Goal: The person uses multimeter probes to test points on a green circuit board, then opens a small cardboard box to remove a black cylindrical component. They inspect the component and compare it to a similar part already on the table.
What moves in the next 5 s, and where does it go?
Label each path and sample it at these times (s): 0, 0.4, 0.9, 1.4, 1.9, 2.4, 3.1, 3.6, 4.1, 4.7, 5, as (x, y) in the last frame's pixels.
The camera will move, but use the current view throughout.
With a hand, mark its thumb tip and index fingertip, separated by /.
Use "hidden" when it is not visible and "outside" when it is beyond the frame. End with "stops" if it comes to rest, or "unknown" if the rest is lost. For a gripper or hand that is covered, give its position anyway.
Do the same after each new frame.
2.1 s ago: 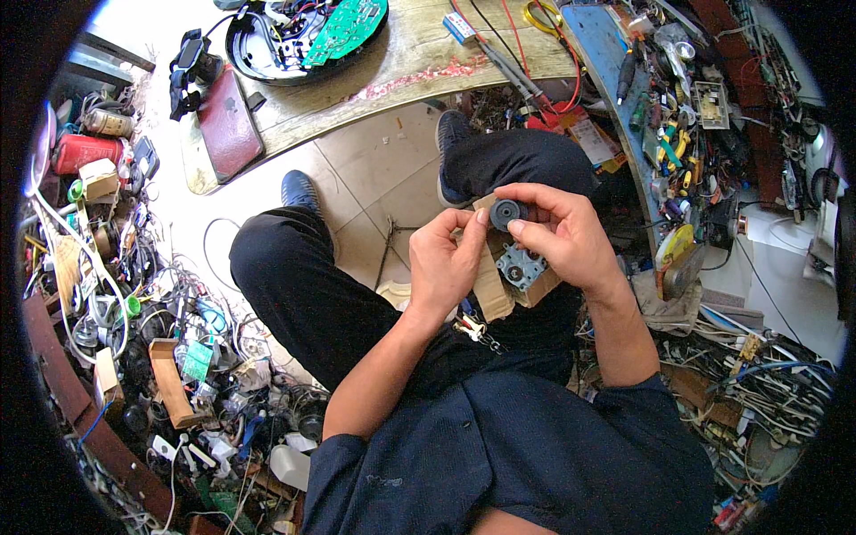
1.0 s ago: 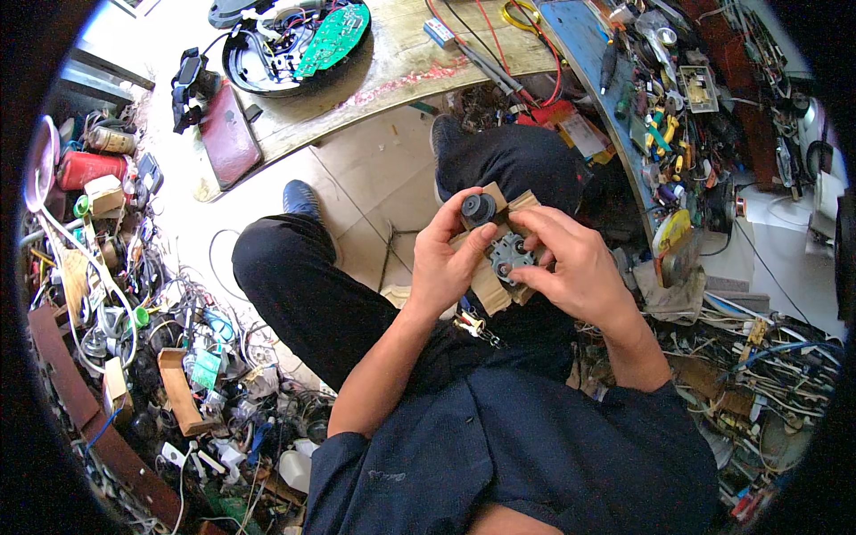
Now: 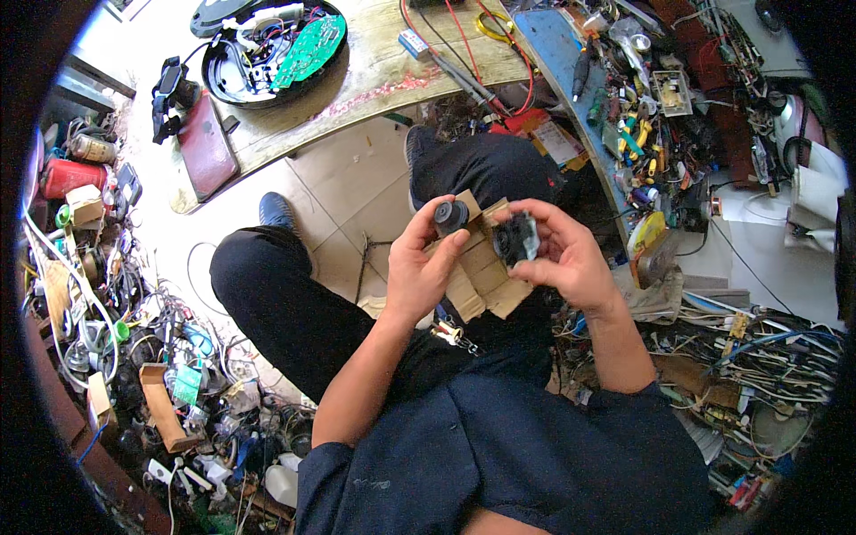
small cardboard box: (481, 265) (481, 266) (489, 272) (557, 173) (616, 100) stops
black cylindrical connector: (451, 217) (465, 223) (482, 230) (536, 119) (609, 65) (581, 70) (404, 106) (380, 110) (386, 112) (391, 121) (388, 112)
black thermostat coupler with metal plate: (516, 238) (533, 227) (538, 226) (643, 230) (606, 247) (616, 185) (448, 104) (415, 102) (421, 111) (421, 119) (415, 109)
left hand: (464, 234)/(452, 199) (479, 245)/(462, 204) (490, 254)/(484, 207) (550, 144)/(536, 101) (620, 83)/(612, 56) (580, 89)/(584, 58) (398, 130)/(399, 79) (374, 140)/(367, 92) (381, 144)/(376, 101) (389, 147)/(388, 103) (386, 131)/(385, 98)
right hand: (516, 263)/(510, 206) (551, 246)/(527, 190) (562, 242)/(530, 187) (660, 259)/(646, 190) (613, 269)/(610, 221) (620, 209)/(617, 163) (447, 138)/(441, 73) (410, 139)/(411, 74) (418, 155)/(414, 79) (416, 156)/(412, 92) (412, 140)/(412, 86)

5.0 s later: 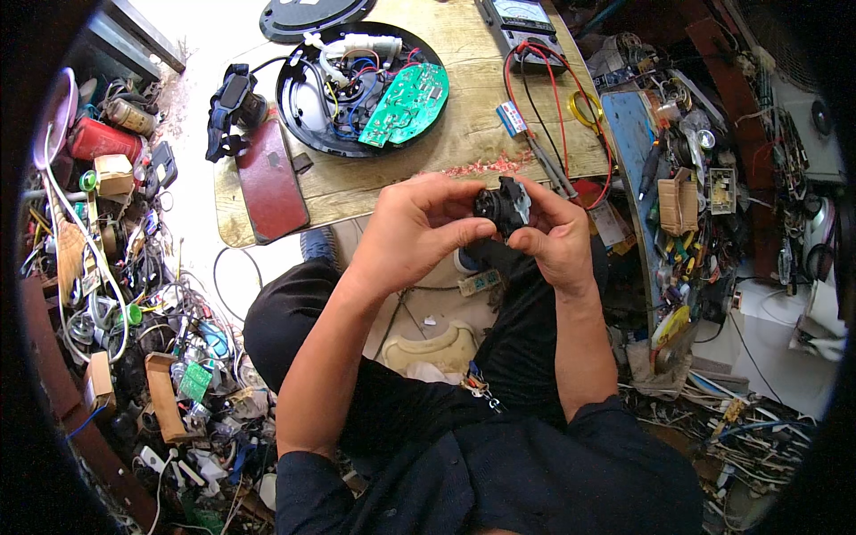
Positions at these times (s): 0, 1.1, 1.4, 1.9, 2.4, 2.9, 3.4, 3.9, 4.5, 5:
black cylindrical connector: (490, 209) (510, 191) (509, 191) (501, 189) (452, 152) (452, 155) (455, 158) (458, 163) stops
black thermostat coupler with metal plate: (512, 206) (536, 198) (534, 197) (526, 197) (518, 189) (522, 189) (524, 190) (527, 195) (532, 200) (538, 183)
left hand: (486, 231)/(488, 190) (516, 222)/(470, 158) (515, 223)/(471, 161) (501, 220)/(471, 162) (438, 169)/(417, 137) (432, 165)/(421, 143) (435, 168)/(427, 148) (436, 172)/(430, 151) (438, 173)/(435, 153) (442, 175)/(437, 158)
right hand: (508, 243)/(509, 175) (553, 203)/(504, 168) (556, 198)/(500, 169) (546, 196)/(497, 170) (560, 194)/(505, 162) (563, 198)/(506, 156) (562, 199)/(508, 154) (560, 210)/(514, 153) (567, 219)/(523, 152) (577, 195)/(529, 154)

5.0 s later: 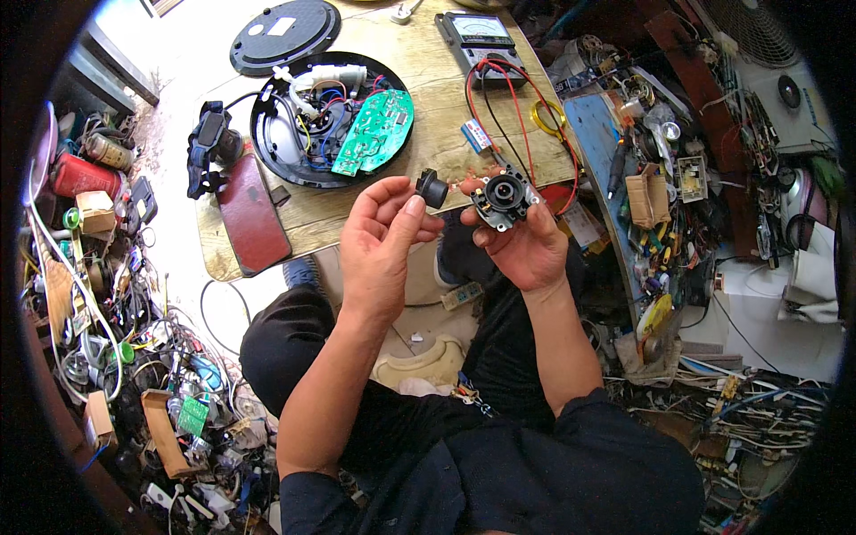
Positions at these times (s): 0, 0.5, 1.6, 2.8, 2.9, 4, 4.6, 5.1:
black cylindrical connector: (432, 189) (435, 190) (434, 194) (436, 194) (435, 195) (466, 208) (476, 211) (479, 213)
black thermostat coupler with metal plate: (504, 197) (506, 194) (485, 199) (496, 202) (495, 202) (492, 204) (496, 221) (502, 221)
left hand: (412, 198)/(407, 181) (416, 200)/(410, 183) (412, 198)/(421, 178) (412, 202)/(422, 178) (411, 202)/(421, 178) (467, 234)/(450, 189) (471, 246)/(460, 204) (488, 243)/(461, 207)
right hand: (542, 204)/(494, 169) (543, 208)/(496, 174) (524, 196)/(488, 167) (537, 200)/(503, 158) (535, 202)/(503, 158) (491, 245)/(491, 167) (479, 265)/(488, 185) (486, 263)/(483, 181)

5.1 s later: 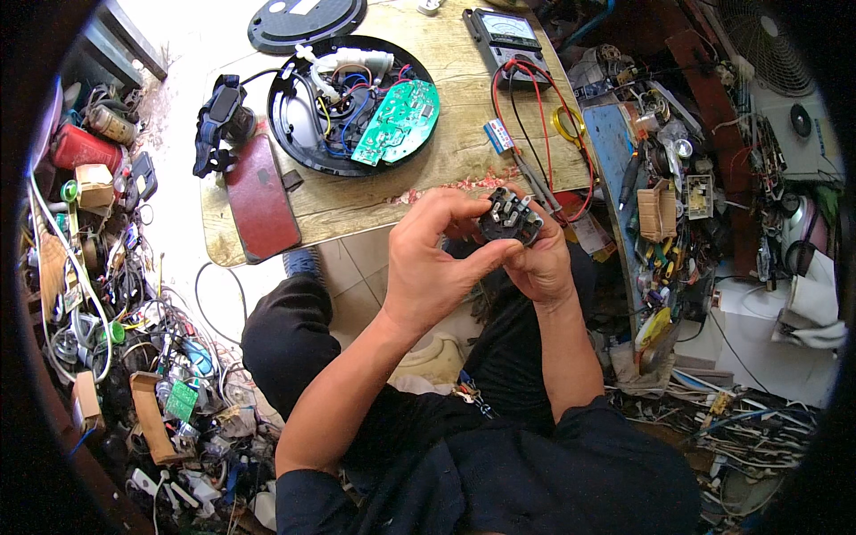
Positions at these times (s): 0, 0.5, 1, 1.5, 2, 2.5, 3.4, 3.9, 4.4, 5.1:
black cylindrical connector: (504, 215) (505, 219) (502, 218) (502, 213) (486, 206) (467, 203) hidden hidden (472, 216) (483, 230)
black thermostat coupler with metal plate: (523, 225) (524, 227) (522, 225) (522, 219) (507, 208) (488, 213) (479, 218) (483, 220) (486, 233) (489, 247)
left hand: (511, 246)/(487, 207) (516, 249)/(487, 209) (514, 246)/(482, 210) (507, 244)/(484, 201) (480, 228)/(466, 183) (459, 214)/(469, 189) (474, 229)/(486, 214) (456, 216)/(483, 210) (497, 249)/(473, 191) (499, 258)/(489, 206)
right hand: (504, 266)/(506, 182) (509, 259)/(502, 187) (512, 255)/(497, 188) (510, 254)/(507, 179) (496, 252)/(513, 175) (475, 249)/(511, 187) (496, 240)/(496, 184) (493, 235)/(493, 189) (490, 251)/(506, 209) (495, 255)/(505, 217)

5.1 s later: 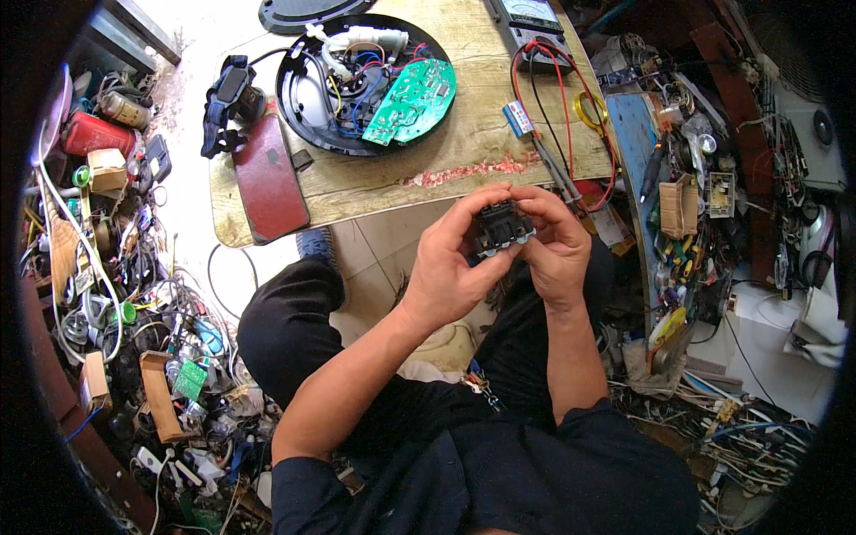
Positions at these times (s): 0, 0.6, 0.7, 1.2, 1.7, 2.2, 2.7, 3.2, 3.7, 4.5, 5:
black cylindrical connector: (496, 217) (487, 213) (486, 213) (490, 221) (487, 213) (488, 215) (490, 215) (484, 202) (497, 207) (506, 206) (501, 199)
black thermostat coupler with metal plate: (503, 234) (493, 231) (491, 231) (496, 236) (491, 231) (493, 232) (494, 235) (492, 226) (498, 230) (493, 223) (488, 214)
left hand: (513, 246)/(503, 191) (496, 241)/(490, 186) (493, 243)/(489, 187) (494, 244)/(496, 190) (498, 242)/(488, 185) (502, 242)/(493, 184) (497, 245)/(496, 183) (501, 243)/(487, 187) (497, 252)/(489, 190) (481, 228)/(499, 210) (479, 218)/(496, 211)
right hand: (509, 243)/(520, 203) (502, 240)/(504, 189) (502, 241)/(502, 191) (502, 235)/(505, 196) (500, 237)/(504, 195) (502, 236)/(504, 195) (508, 234)/(511, 199) (503, 240)/(515, 189) (499, 249)/(510, 195) (486, 257)/(529, 196) (481, 247)/(514, 190)

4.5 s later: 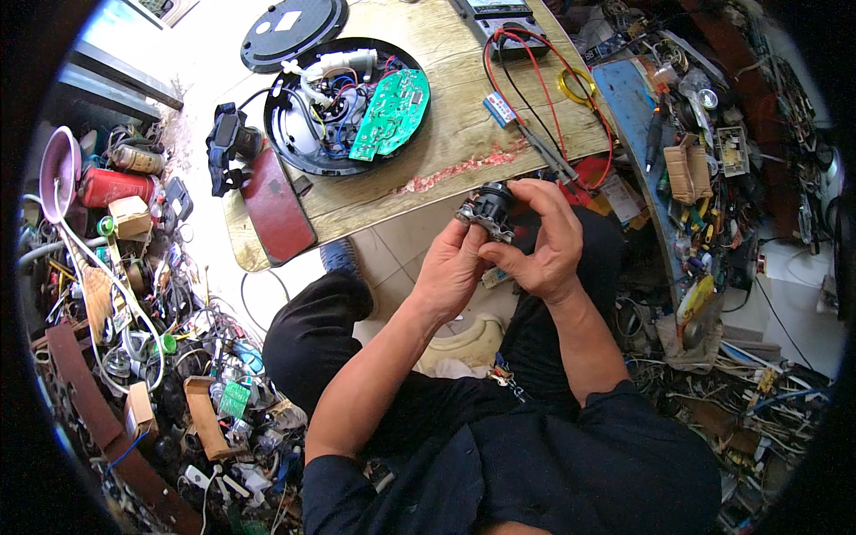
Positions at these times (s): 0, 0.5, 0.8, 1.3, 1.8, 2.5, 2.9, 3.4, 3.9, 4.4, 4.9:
black cylindrical connector: (496, 198) (491, 192) hidden hidden hidden hidden hidden (384, 154) (376, 155) (394, 148) (410, 148)
black thermostat coupler with metal plate: (486, 217) (481, 208) (475, 206) (422, 196) (356, 173) (340, 92) (350, 89) (398, 160) (392, 162) (402, 165) (419, 164)
round black appliance base with green circuit board: (346, 106) (346, 106) (346, 106) (346, 106) (338, 102) (325, 48) (331, 40) stops
left hand: (477, 223)/(495, 202) (472, 214)/(493, 204) (470, 208)/(477, 198) (418, 201)/(405, 188) (348, 177)/(342, 177) (340, 94)/(330, 91) (342, 91)/(325, 90) (395, 161)/(379, 156) (393, 175)/(362, 151) (397, 185)/(381, 145) (400, 185)/(398, 146)
right hand: (480, 251)/(513, 185) (475, 242)/(503, 181) (468, 241)/(492, 184) (475, 170)/(466, 156) (403, 151)/(402, 139) (382, 89)/(386, 81) (393, 88)/(404, 79) (523, 133)/(520, 118) (504, 114)/(509, 91) (430, 178)/(428, 135) (428, 186)/(419, 131)

